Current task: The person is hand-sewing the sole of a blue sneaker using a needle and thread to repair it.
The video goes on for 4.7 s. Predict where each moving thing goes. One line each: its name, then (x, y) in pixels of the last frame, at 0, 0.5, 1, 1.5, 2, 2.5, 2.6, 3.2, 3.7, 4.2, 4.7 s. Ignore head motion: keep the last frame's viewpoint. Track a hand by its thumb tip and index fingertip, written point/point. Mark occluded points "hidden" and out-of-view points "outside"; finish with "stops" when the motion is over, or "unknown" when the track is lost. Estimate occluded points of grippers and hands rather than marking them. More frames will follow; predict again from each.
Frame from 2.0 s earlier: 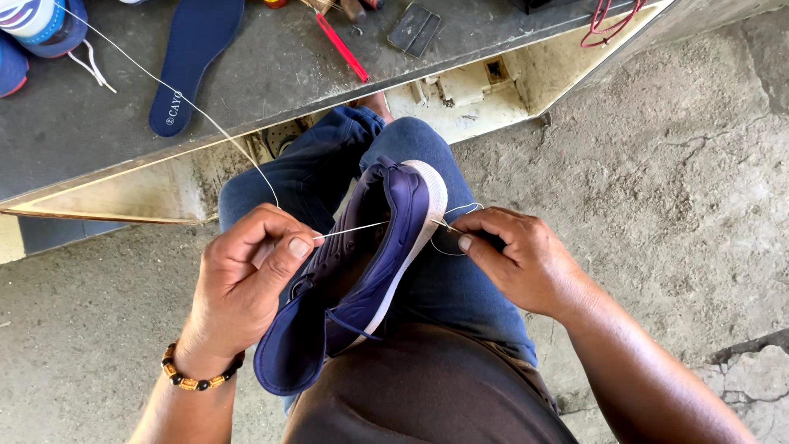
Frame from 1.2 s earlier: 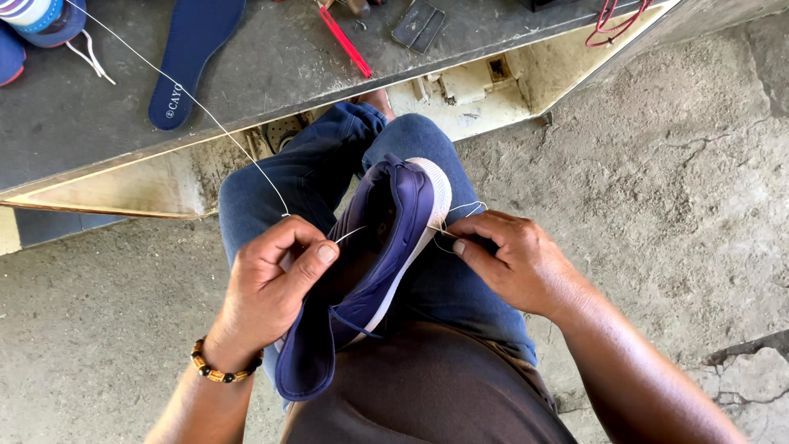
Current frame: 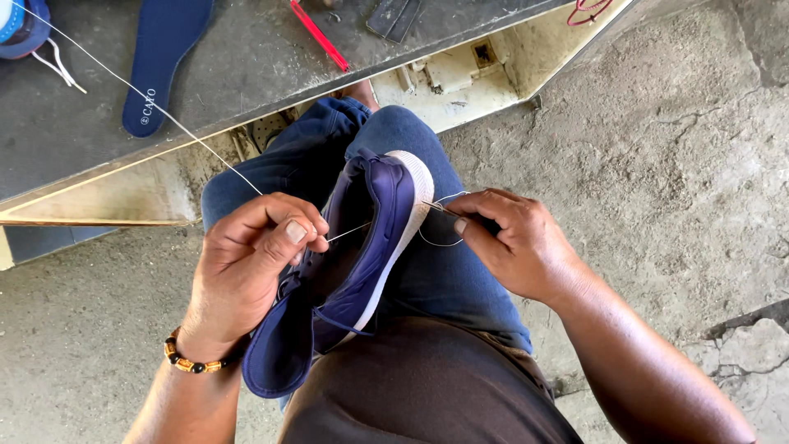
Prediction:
navy sneaker with white sole: (349, 259) (349, 259) (349, 259) (349, 259) (369, 245) (344, 244) (344, 241) (363, 239) (357, 247) (354, 242) (344, 217)
stitching awl needle: (451, 215) (454, 218) (456, 216) (452, 219) (570, 210) (552, 195) (549, 192) (531, 177) (438, 171) (502, 170) (448, 165)
white sewing thread: (328, 241) (316, 245) (316, 246) (267, 215) (295, 233) (273, 212) (270, 202) (295, 211) (311, 273) (243, 216) (273, 192)
left hand: (302, 225)/(308, 240) (301, 226)/(311, 236) (300, 227)/(310, 237) (350, 253)/(347, 225) (377, 251)/(363, 233) (335, 214)/(341, 205) (333, 208)/(343, 205) (369, 233)/(356, 204) (289, 275)/(245, 311) (209, 209)/(206, 211) (319, 177)/(302, 175)
right hand: (462, 222)/(448, 207) (465, 226)/(446, 211) (467, 221)/(447, 209) (464, 226)/(450, 221) (582, 217)/(542, 203) (707, 113)/(694, 64) (580, 149)/(563, 95) (483, 162)/(467, 189) (404, 201)/(451, 193) (465, 176)/(467, 177) (425, 163)/(418, 166)

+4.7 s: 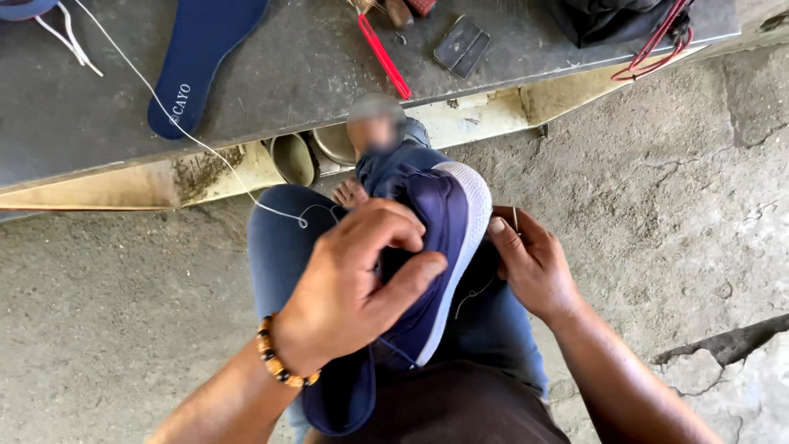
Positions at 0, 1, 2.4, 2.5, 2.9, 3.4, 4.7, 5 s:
stitching awl needle: (517, 226) (518, 254) (487, 239) (483, 238) (491, 225) (492, 231) stops
white sewing thread: (302, 222) (302, 222) (302, 222) (302, 222) (302, 222) (363, 202) (347, 208) (306, 240)
left hand: (436, 259)/(412, 251) (444, 259)/(448, 256) (439, 265)/(459, 241) (433, 265)/(450, 249) (458, 253)/(427, 231) (419, 243)/(401, 216) (442, 239)/(445, 238) (339, 253)/(342, 242)
right hand: (496, 221)/(479, 217) (521, 272)/(504, 240) (510, 252)/(483, 233) (502, 252)/(481, 234) (493, 233)/(495, 232) (499, 238)/(494, 225) (482, 241)/(494, 228) (484, 242)/(493, 228)

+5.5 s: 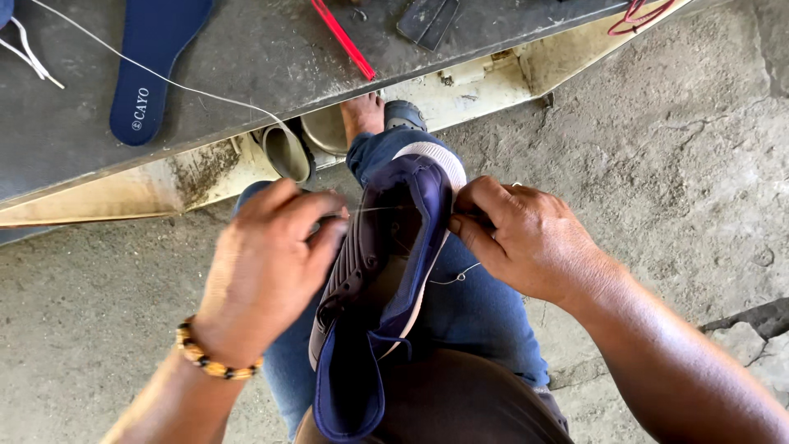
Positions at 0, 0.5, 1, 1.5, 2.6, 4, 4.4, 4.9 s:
stitching awl needle: (464, 216) (461, 216) (462, 218) (462, 215) (464, 222) (480, 200) (483, 213) (488, 222)
white sewing thread: (349, 212) (300, 103) (339, 210) (353, 274) (338, 200) (313, 222) (345, 222) (344, 244)
left hand: (345, 231)/(346, 219) (390, 222)/(390, 228) (379, 252)/(398, 235) (332, 289)/(341, 289) (382, 240)/(388, 227) (295, 251)/(296, 214) (360, 256)/(362, 200) (363, 254)/(356, 200)
right hand: (456, 226)/(466, 209) (453, 224)/(463, 209) (452, 225)/(462, 208) (453, 224)/(462, 208) (451, 229)/(456, 211) (501, 208)/(482, 193) (492, 220)/(480, 205) (502, 230)/(487, 221)

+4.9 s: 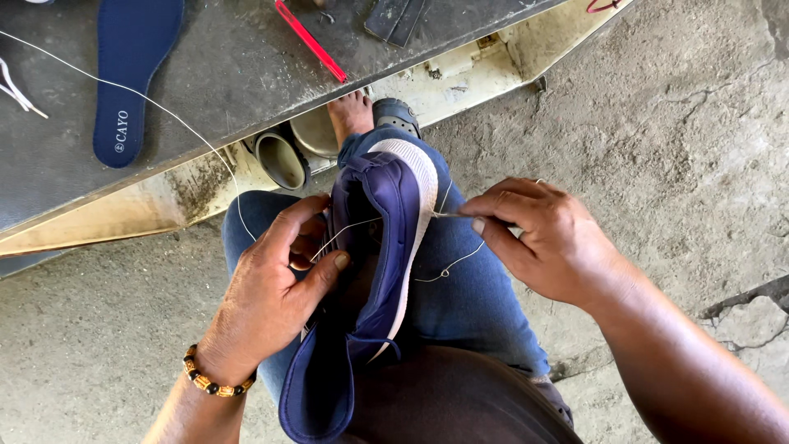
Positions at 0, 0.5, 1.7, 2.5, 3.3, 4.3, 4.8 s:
navy sneaker with white sole: (365, 265) (365, 269) (374, 254) (363, 266) (371, 270) (333, 268) (333, 237)
stitching awl needle: (462, 216) hidden (464, 191) (438, 200) (497, 218) (429, 198) (344, 165)
white sewing thread: (320, 249) (314, 251) (286, 232) (296, 300) (298, 262) (267, 257) (224, 217)
left hand: (340, 257)/(329, 204) (325, 262)/(322, 238) (368, 260)/(370, 230) (286, 314)/(249, 348) (365, 293)/(365, 285) (330, 260)/(330, 226) (324, 221)/(318, 206)
right hand: (477, 223)/(462, 214) (764, 158)/(679, 175) (450, 211)/(449, 196) (401, 233)/(451, 225) (457, 227)/(457, 213) (443, 216)/(420, 211) (349, 171)/(321, 158)

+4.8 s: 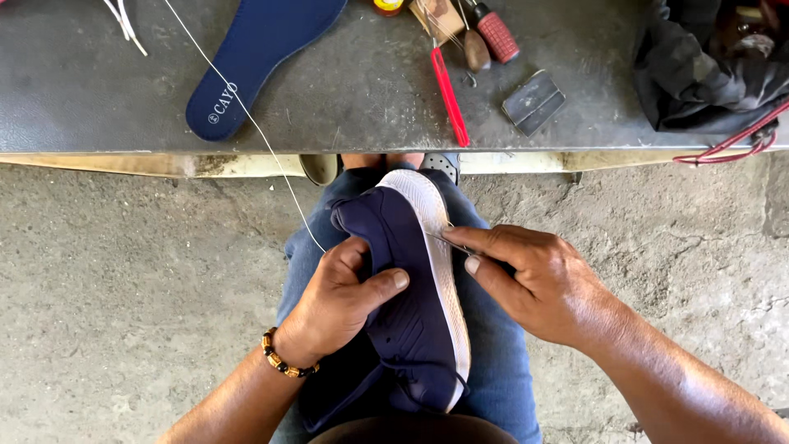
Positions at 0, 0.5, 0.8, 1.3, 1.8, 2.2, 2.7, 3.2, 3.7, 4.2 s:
stitching awl needle: (466, 249) (461, 245) (458, 244) (428, 231) (445, 233) (453, 232) (464, 232) (552, 236) (455, 231) (468, 246)
white sewing thread: (320, 248) (320, 248) (320, 248) (320, 248) (298, 224) (351, 268) (336, 210) (338, 204) (295, 245) (333, 250)
left hand: (406, 279)/(404, 261) (404, 276)/(365, 281) (403, 277)/(353, 280) (406, 276)/(370, 281) (329, 286)/(320, 265) (332, 282)/(349, 270) (382, 262)/(394, 227) (373, 260)/(375, 242) (267, 253)/(262, 224) (338, 255)/(342, 246)
right hand: (470, 258)/(443, 231) (477, 257)/(444, 234) (484, 256)/(443, 232) (461, 240)/(451, 240) (457, 241)/(474, 237) (449, 241)/(459, 226) (440, 244)/(489, 229) (563, 226)/(532, 255) (481, 239)/(463, 227) (491, 253)/(475, 246)

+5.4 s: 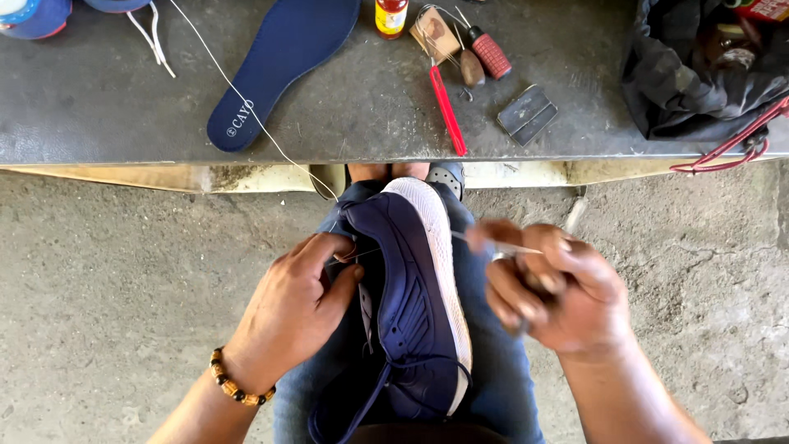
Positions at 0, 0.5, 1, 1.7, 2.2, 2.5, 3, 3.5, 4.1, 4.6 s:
navy sneaker with white sole: (409, 296) (407, 298) (416, 299) (410, 296) (412, 295) (409, 294) (435, 277) (409, 350) (412, 340) (415, 335)
stitching awl needle: (561, 241) (446, 233) (481, 255) (465, 254) (444, 245) (429, 241) (502, 253) (470, 277) (449, 266) (446, 265)
white sewing thread: (345, 255) (308, 255) (319, 252) (319, 252) (319, 252) (319, 252) (384, 302) (353, 301) (351, 315) (328, 288)
left hand: (355, 271)/(354, 259) (302, 260)/(263, 291) (418, 278)/(408, 270) (401, 280)/(383, 279) (406, 282)/(384, 283) (406, 284)/(371, 284) (510, 401)/(468, 282) (406, 327)/(403, 289) (329, 326)/(346, 318) (321, 304)/(325, 292)
right hand: (538, 250)/(540, 284) (417, 259)/(458, 251) (488, 272)/(465, 239) (480, 264)/(448, 242) (476, 264)/(448, 242) (463, 249)/(473, 259) (495, 259)/(477, 252) (469, 285)/(462, 276) (462, 276)/(465, 267) (452, 271)/(461, 262)

